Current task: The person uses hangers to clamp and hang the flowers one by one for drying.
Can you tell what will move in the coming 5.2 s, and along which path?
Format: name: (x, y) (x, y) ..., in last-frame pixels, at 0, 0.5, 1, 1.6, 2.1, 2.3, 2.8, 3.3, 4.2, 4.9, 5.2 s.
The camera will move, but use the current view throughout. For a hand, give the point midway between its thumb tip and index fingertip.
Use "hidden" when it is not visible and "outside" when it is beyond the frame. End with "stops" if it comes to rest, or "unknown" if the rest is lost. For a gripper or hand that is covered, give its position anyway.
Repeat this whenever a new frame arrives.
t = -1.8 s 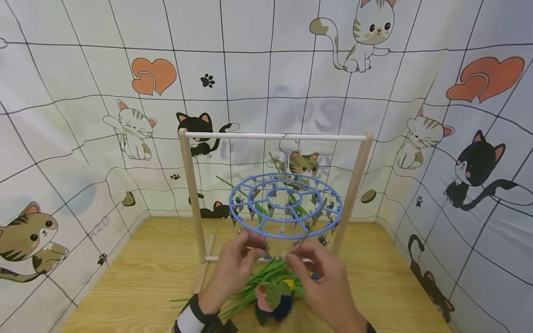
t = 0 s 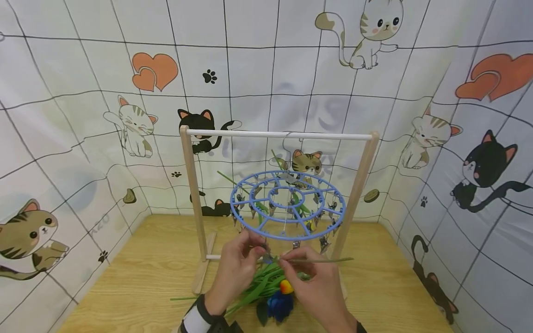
pink rose: (278, 261) (276, 260) (276, 261) (275, 261) (276, 260) (277, 260) (239, 242) stops
left hand: (269, 247) (271, 247) (272, 247) (272, 246) (275, 246) (276, 248) (270, 242) (265, 235) (252, 224) (240, 228) (234, 235)
right hand: (284, 263) (282, 262) (282, 261) (280, 262) (281, 261) (280, 261) (281, 275) (283, 283) (283, 285) (258, 299) (257, 301)

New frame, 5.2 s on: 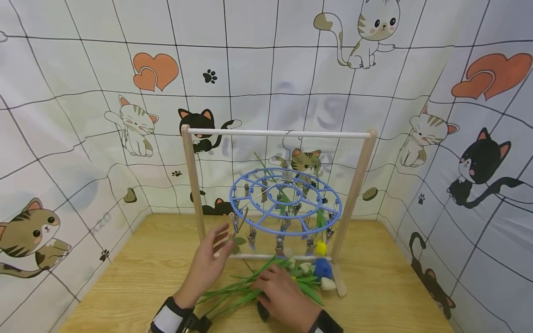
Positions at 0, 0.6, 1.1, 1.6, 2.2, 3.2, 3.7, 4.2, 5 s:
orange tulip: hidden hidden (279, 280) (284, 277) (285, 277) (318, 284) (277, 270) (287, 263) (293, 281)
left hand: (234, 233) (242, 260) (247, 286) (244, 277) (245, 275) (258, 273) (245, 249) (256, 244) (262, 241)
right hand: (258, 297) (261, 292) (282, 278) (301, 271) (300, 272) (267, 276) (274, 272) (281, 263) (286, 256)

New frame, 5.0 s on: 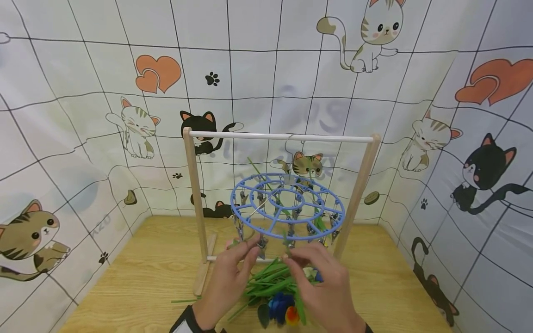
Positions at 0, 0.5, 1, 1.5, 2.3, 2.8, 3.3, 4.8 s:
orange tulip: (296, 287) (284, 286) (278, 274) (279, 270) (277, 265) (275, 265) (274, 264) (269, 263)

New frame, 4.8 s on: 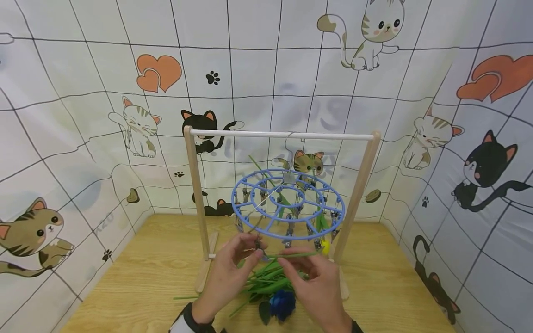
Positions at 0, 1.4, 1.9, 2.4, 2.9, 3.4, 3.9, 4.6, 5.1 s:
orange tulip: (268, 260) (250, 252) stops
left hand: (265, 246) (249, 231) (243, 230) (237, 248) (250, 285) (244, 286) (258, 285) (257, 278) (264, 272)
right hand: (285, 258) (279, 280) (269, 290) (271, 288) (272, 291) (279, 288) (282, 283) stops

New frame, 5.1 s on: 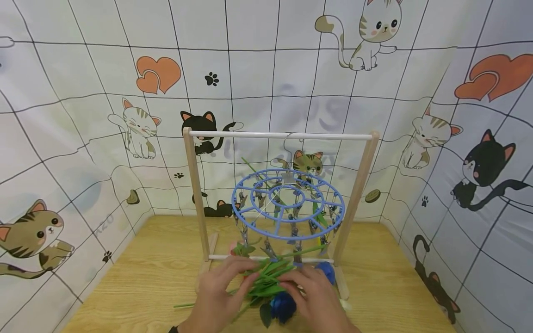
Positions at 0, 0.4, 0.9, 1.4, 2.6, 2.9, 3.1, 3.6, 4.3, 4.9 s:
white tulip: (315, 287) (318, 289) (321, 285) (323, 282) (298, 279) (291, 278) (283, 275) (275, 270) (267, 260) (261, 260)
left hand: (263, 273) (287, 268) (282, 258) (268, 249) (262, 252) (261, 245) (262, 241) (266, 242) (261, 244) (259, 246)
right hand: (281, 285) (287, 284) (296, 282) (308, 276) (312, 267) (311, 264) (309, 262) (302, 261) (294, 258) (286, 255)

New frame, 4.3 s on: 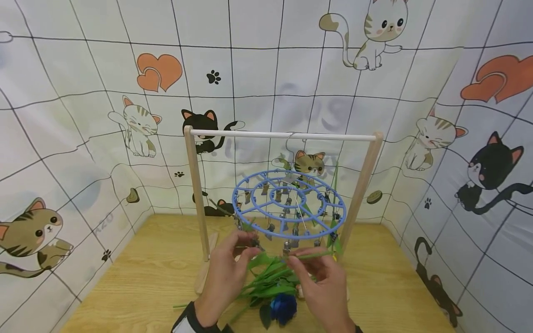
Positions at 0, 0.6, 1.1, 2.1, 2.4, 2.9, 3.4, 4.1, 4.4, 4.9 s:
white tulip: (269, 263) (261, 262) (262, 262) (265, 260) (257, 261) stops
pale pink tulip: (300, 296) (300, 296) (300, 296) (300, 296) (300, 296) (300, 296) (300, 296) (300, 296) (304, 294) (312, 295)
left hand: (262, 245) (260, 247) (264, 249) (263, 246) (260, 243) (251, 240) (243, 249) (249, 282) (252, 291) (251, 295)
right hand: (296, 260) (288, 257) (286, 258) (289, 262) (292, 269) (291, 278) (278, 288) (252, 292) (254, 293) (260, 293)

